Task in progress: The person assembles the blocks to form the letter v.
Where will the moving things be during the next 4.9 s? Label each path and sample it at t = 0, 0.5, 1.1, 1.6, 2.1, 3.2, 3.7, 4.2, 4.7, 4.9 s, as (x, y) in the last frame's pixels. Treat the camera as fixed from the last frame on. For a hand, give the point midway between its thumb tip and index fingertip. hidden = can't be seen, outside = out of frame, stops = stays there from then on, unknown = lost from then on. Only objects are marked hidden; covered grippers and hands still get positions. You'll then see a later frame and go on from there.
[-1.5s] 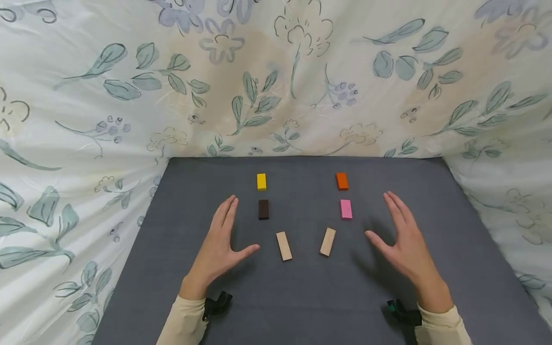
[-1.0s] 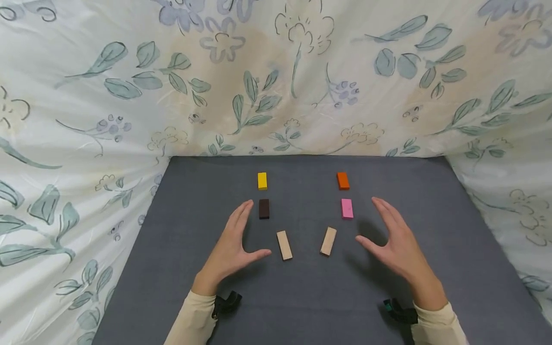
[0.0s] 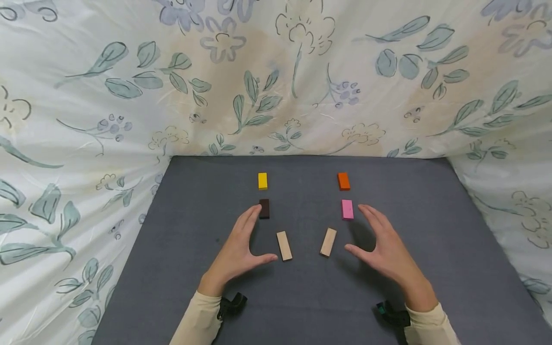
right hand: (354, 227) (353, 228) (350, 229) (348, 230) (345, 232) (340, 238) (335, 240) (333, 243) stops

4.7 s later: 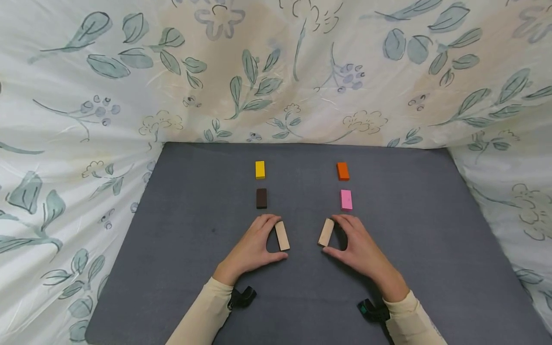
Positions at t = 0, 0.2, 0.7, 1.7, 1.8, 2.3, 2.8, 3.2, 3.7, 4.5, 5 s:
plain wooden block: (282, 236) (282, 235) (282, 234) (288, 231) (289, 230) (294, 229) stops
plain wooden block: (326, 232) (326, 232) (326, 232) (324, 229) (324, 229) (321, 228) (316, 229) stops
left hand: (286, 237) (286, 237) (286, 237) (292, 232) (294, 232) (298, 231) stops
right hand: (330, 235) (330, 234) (329, 235) (328, 232) (327, 232) (324, 231) (319, 233) stops

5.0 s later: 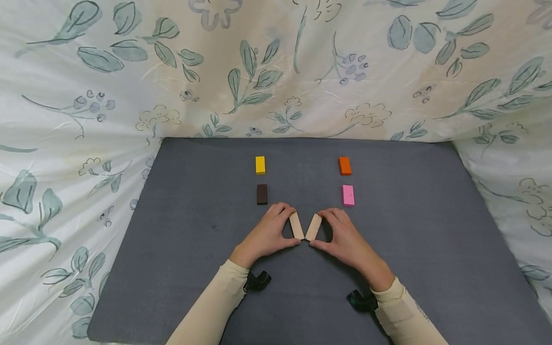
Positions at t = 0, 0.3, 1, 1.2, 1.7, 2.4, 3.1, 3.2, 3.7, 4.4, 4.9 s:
left hand: (301, 227) (301, 226) (318, 253) stops
right hand: (316, 230) (316, 230) (318, 231) (318, 230) (318, 230) (322, 227) (339, 211) (341, 210) (350, 203) (353, 197) (355, 197)

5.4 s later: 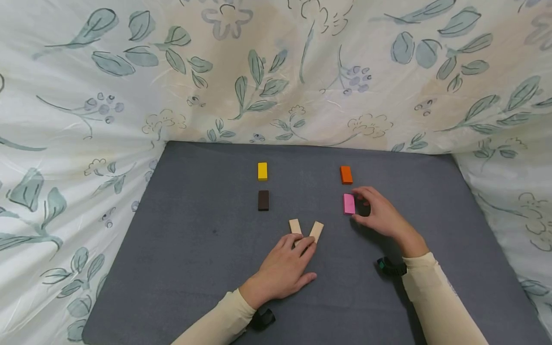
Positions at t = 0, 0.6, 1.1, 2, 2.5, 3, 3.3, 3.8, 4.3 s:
pink block: (349, 203) (349, 203) (348, 203) (347, 203) (344, 203) (341, 204) (339, 204) stops
right hand: (355, 204) (354, 204) (353, 205) (352, 205) (349, 204) (346, 205) (345, 206) (343, 207) (340, 208)

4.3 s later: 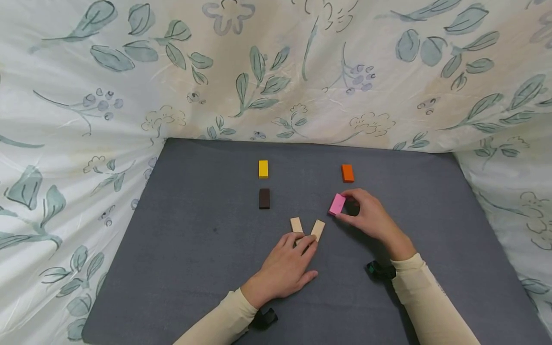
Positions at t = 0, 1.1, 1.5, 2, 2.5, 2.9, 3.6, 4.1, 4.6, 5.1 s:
pink block: (337, 204) (331, 207) (330, 207) (328, 209) stops
right hand: (342, 206) (336, 209) (334, 210) (332, 212) (330, 213) (329, 214) (329, 213) (329, 213) (331, 209) (342, 197)

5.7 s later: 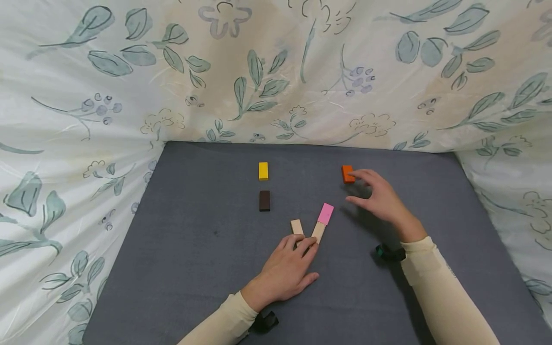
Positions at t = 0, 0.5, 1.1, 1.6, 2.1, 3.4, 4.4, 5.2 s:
right hand: (352, 187) (352, 181) (354, 178) (356, 175) (357, 173) (354, 173) stops

